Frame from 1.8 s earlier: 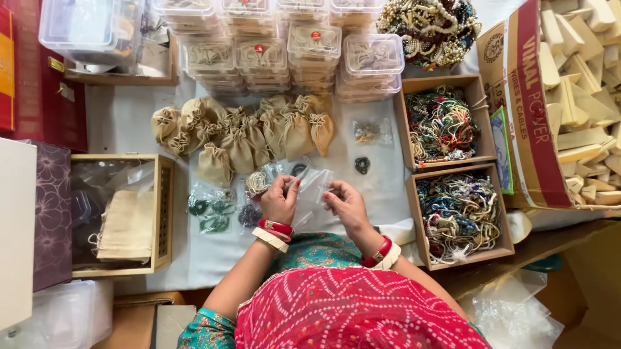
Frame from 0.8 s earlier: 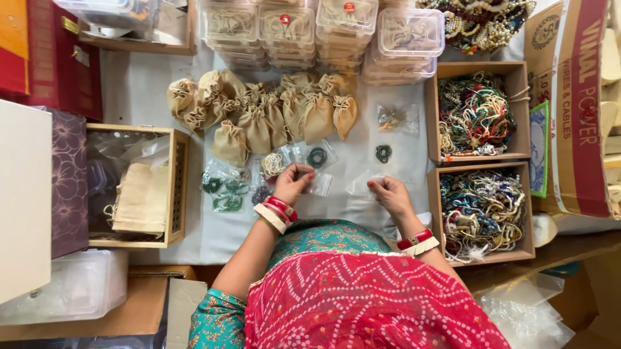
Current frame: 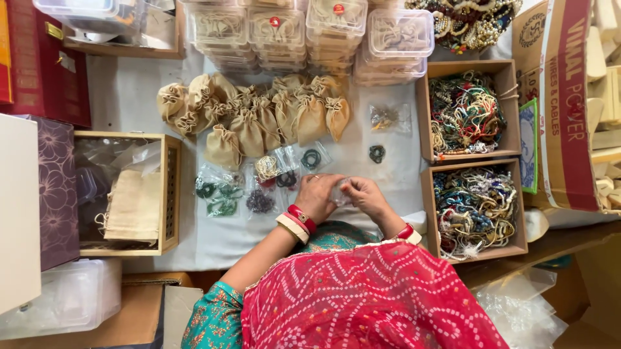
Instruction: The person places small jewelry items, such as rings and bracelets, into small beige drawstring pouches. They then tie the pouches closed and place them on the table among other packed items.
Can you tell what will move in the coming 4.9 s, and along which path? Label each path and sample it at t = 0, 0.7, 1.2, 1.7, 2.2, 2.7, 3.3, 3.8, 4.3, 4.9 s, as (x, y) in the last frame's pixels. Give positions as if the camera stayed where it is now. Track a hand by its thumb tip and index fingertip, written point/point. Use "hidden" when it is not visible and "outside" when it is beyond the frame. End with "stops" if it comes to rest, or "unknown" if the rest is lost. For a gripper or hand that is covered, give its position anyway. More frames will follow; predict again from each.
larger clear plastic bag: (340, 192) (257, 159) (202, 203) hidden hidden hidden hidden hidden hidden hidden
small clear zip bag: hidden hidden hidden hidden hidden hidden hidden hidden (62, 154) (256, 148)
left hand: (338, 202)/(343, 178) (267, 162)/(248, 138) (210, 218)/(179, 188) (219, 212)/(200, 198) (210, 192)/(204, 185) (298, 213)/(287, 190) (104, 198)/(89, 190) (80, 155)/(53, 155) (57, 166)/(58, 167) (261, 152)/(258, 144)
right hand: (345, 184)/(344, 190) (360, 169)/(364, 152) (363, 170)/(369, 149) (363, 170)/(367, 146) (346, 199)/(349, 177) (304, 200)/(303, 196) (327, 195)/(324, 183) (328, 193)/(325, 184) (326, 191)/(323, 182) (321, 184)/(318, 176)

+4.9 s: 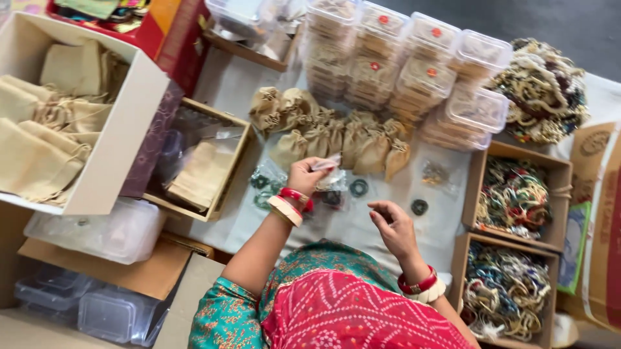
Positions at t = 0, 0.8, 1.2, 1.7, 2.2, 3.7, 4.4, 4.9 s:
small clear zip bag: (326, 163) (373, 213) (367, 207) (365, 204) (371, 206) (383, 208) (387, 209) (382, 213)
dark coiled bead bracelet: (419, 207) (419, 207) (420, 207) (405, 222) (371, 208) (380, 216) (383, 213) (378, 216)
left hand: (329, 167)/(329, 161) (377, 223)/(383, 203) (377, 214)/(374, 204) (374, 210)/(371, 200) (379, 217)/(375, 200) (375, 214)/(390, 195) (374, 204)/(378, 205) (373, 201)/(376, 205)
right hand: (373, 213)/(372, 205) (379, 223)/(379, 216) (419, 212)/(427, 191) (401, 221)/(401, 212) (374, 212)/(374, 192) (391, 210)/(395, 193) (402, 205)/(400, 204) (399, 202)/(398, 203)

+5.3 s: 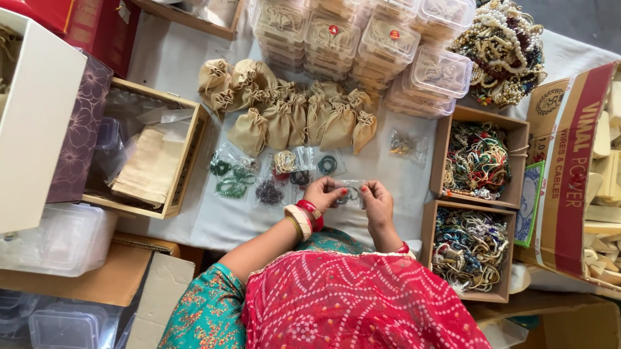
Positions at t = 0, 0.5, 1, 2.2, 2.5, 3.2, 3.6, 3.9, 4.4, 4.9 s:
small clear zip bag: (348, 192) (346, 194) (345, 188) (365, 181) stops
dark coiled bead bracelet: (347, 195) (346, 196) (345, 189) (365, 182) stops
left hand: (345, 190)/(343, 187) (345, 194)/(342, 191) (338, 185)/(339, 185) (316, 171)/(315, 168) (311, 169)/(311, 167) (336, 194)/(331, 159) (301, 177)/(294, 163) (166, 251)/(156, 250) (91, 293)/(59, 314) outside
right hand: (364, 185)/(362, 187) (364, 184)/(360, 187) (356, 194)/(355, 193) (380, 178)/(388, 165) (340, 201)/(355, 172) (348, 219)/(365, 193) (363, 216)/(373, 197) (364, 182)/(367, 180) (339, 171)/(335, 175) (332, 164)/(327, 165)

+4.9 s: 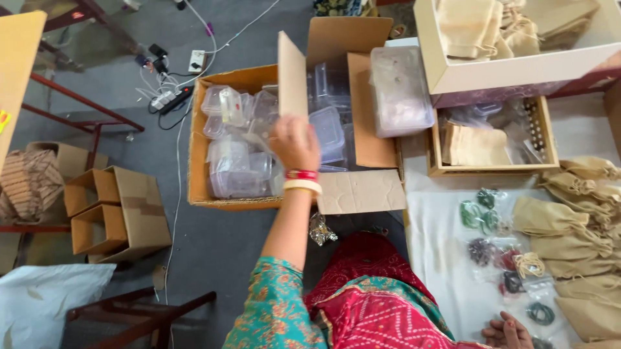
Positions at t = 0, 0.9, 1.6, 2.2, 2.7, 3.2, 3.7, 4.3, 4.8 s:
clear lid with purple clips: hidden hidden hidden (444, 231) (444, 231) (444, 231) (444, 231) (433, 235) (456, 268)
left hand: (309, 125)/(302, 119) (428, 154)/(422, 151) (462, 200)/(462, 177) outside/(542, 347) outside (359, 304)/(361, 299) outside (423, 228)/(452, 217) (459, 255)/(466, 253)
right hand: (511, 320)/(503, 313) (504, 328)/(495, 318) (493, 313)/(486, 303) outside outside outside outside outside outside

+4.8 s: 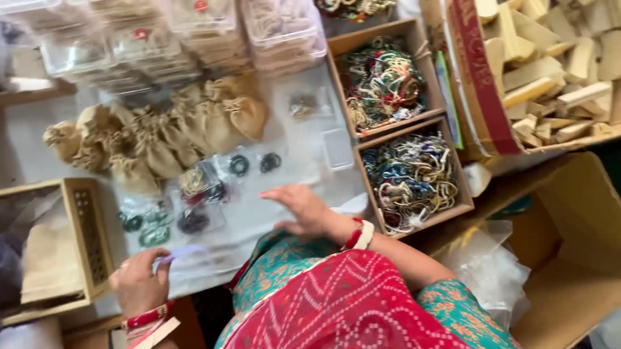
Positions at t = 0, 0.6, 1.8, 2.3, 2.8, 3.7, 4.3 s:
clear lid with purple clips: (184, 260) (329, 144) (324, 129) (318, 129) (288, 144) (268, 165) (268, 165)
beige drawstring pouch: (50, 257) (50, 257) (50, 257) (46, 253) (30, 262) (177, 193) (172, 194)
left hand: (170, 259)/(165, 254) (225, 208)/(222, 199) (57, 267)/(19, 269) (49, 263)/(22, 269) (22, 271)/(15, 273) (187, 217)/(172, 207) (193, 203)/(193, 202)
right hand: (277, 227)/(263, 198) (320, 175)/(315, 165) (319, 151)/(327, 136) (317, 152)/(321, 138) (290, 160)/(293, 132) (195, 191)/(189, 185) (176, 208)/(171, 194)

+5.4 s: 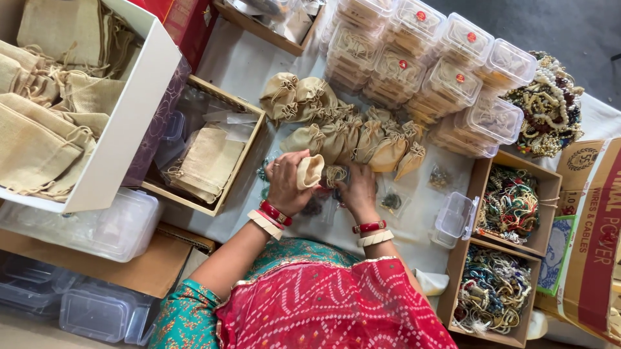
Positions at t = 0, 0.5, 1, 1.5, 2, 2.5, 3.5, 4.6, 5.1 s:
beige drawstring pouch: (309, 173) (327, 183) (332, 191) (338, 193) (343, 202) (343, 180) (366, 103) (351, 105) (351, 105)
beige drawstring pouch: (210, 162) (210, 162) (210, 162) (210, 162) (210, 162) (210, 162) (193, 164) (223, 135) (277, 165)
left hand: (320, 187)/(306, 152) (327, 196)/(323, 162) (336, 198)/(335, 167) (348, 217)/(337, 164) (336, 183)/(341, 180) (295, 149)/(302, 153) (249, 129)/(237, 122) (224, 133)/(214, 125) (278, 145)/(270, 143)
right hand: (337, 183)/(347, 163) (353, 179)/(360, 171) (337, 191)/(345, 174) (338, 203)/(344, 160) (375, 193)/(379, 167) (393, 190)/(385, 181) (367, 109)/(367, 91) (350, 132)/(353, 115) (292, 198)/(291, 175)

